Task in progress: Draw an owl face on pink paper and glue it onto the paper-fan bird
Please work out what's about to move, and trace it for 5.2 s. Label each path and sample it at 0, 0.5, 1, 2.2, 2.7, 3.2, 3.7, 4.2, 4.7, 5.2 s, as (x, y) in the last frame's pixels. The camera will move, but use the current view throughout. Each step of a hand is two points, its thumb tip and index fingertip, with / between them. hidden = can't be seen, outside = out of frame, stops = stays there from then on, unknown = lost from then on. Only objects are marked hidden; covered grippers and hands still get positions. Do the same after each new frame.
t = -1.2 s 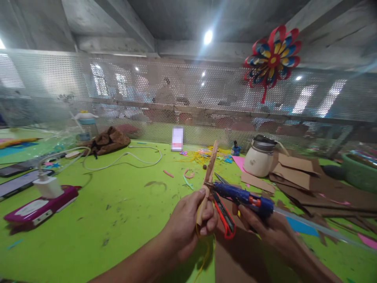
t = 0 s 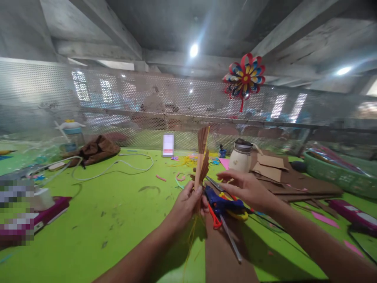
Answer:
brown paper-fan bird: (199, 167) (211, 174) (207, 179) (200, 176) (200, 175) (199, 175) (199, 175) (197, 173) (199, 174) (194, 170)
left hand: (207, 186)/(204, 193) (214, 195)/(212, 201) (210, 195)/(206, 202) (203, 190)/(206, 204) (205, 191)/(211, 196) (205, 191)/(208, 198) (205, 192)/(208, 196) (203, 189)/(205, 196) (203, 191)/(207, 193) (200, 185)/(196, 189)
right hand: (223, 186)/(217, 181) (217, 175)/(221, 175) (219, 191)/(218, 191) (208, 206)/(203, 197) (212, 206)/(203, 198) (211, 206)/(203, 199) (210, 206)/(202, 199) (210, 205)/(204, 192) (209, 206)/(209, 183) (225, 181)/(225, 175)

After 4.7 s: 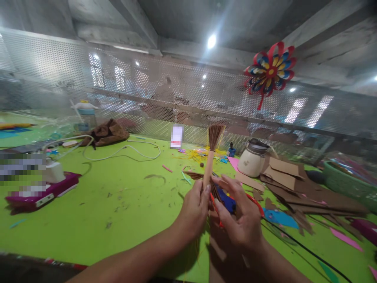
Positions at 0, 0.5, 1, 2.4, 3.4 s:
brown paper-fan bird: (209, 168) (204, 163) (210, 165) (208, 169) (184, 159)
left hand: (211, 186)/(215, 189) (209, 179)/(204, 183) (213, 182)/(208, 185) (213, 186)/(205, 183) (189, 163)/(190, 164)
right hand: (217, 202)/(220, 178) (237, 179)/(237, 173) (228, 181)/(227, 179) (234, 175)/(231, 173) (237, 171)/(231, 178)

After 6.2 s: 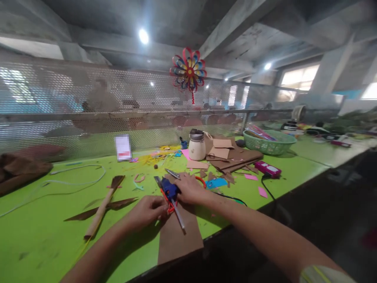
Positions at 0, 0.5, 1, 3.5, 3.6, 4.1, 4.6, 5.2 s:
blue hot glue gun: (170, 189) (221, 159) (237, 161) (218, 177) stops
pink paper sheet: (186, 154) (186, 154) (186, 154) hidden hidden hidden hidden (155, 135)
left hand: (171, 206)/(166, 218) (179, 215)/(174, 224) (195, 245)/(204, 224) (186, 231)/(182, 222) (186, 231)/(182, 222) (186, 231)/(182, 223) (182, 224)/(180, 224) (169, 198)/(169, 210)
right hand: (177, 194)/(172, 183) (221, 164)/(221, 159) (238, 163)/(237, 159) (175, 156)/(178, 153) (175, 156)/(178, 153) (177, 159)/(180, 155) unknown

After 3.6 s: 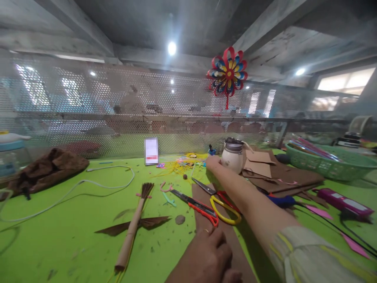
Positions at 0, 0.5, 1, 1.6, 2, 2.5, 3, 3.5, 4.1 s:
pink paper sheet: hidden hidden hidden (194, 139) (209, 167) (205, 182) (204, 213) (199, 218) (199, 209)
left hand: (240, 280)/(231, 262) (240, 281)/(232, 264) (236, 268)/(232, 267) (219, 226)/(218, 243) (200, 198)/(201, 224) (197, 180)/(197, 189) (184, 185)/(188, 187) (183, 189)/(191, 186) (190, 194)/(188, 187)

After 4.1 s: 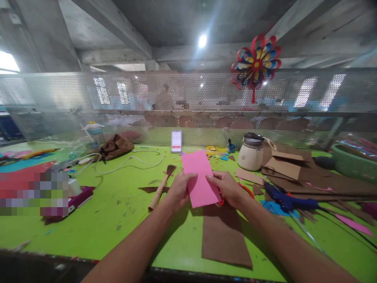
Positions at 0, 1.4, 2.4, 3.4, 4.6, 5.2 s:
pink paper sheet: (200, 178) (215, 200) (198, 159) (191, 149) (200, 152) (202, 152)
red and yellow scissors: (240, 191) (240, 191) (240, 191) (238, 180) (226, 196) (227, 196)
left hand: (199, 173)/(199, 169) (204, 179)/(200, 185) (187, 162)/(189, 162) (178, 156)/(180, 155) (186, 161)/(186, 158) (187, 162)/(188, 158)
right hand: (204, 177)/(204, 182) (217, 187)/(222, 191) (226, 166)/(226, 165) (231, 184)/(230, 176) (214, 194)/(210, 186) (215, 197)/(210, 186)

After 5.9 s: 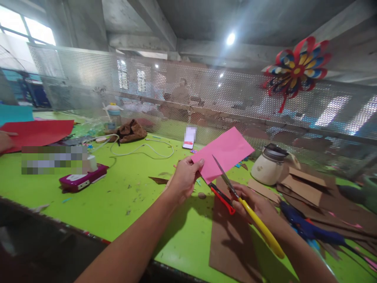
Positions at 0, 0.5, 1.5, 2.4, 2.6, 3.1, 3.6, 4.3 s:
pink paper sheet: (223, 154) (223, 155) (223, 155) (220, 155) (220, 155) (220, 158) (225, 162) (226, 162)
left hand: (206, 161)/(208, 157) (207, 161)/(207, 158) (207, 161)/(207, 158) (206, 161)/(207, 157) (207, 160)/(207, 156) (208, 163)/(207, 162) (213, 167)/(212, 164) (213, 166)/(212, 164)

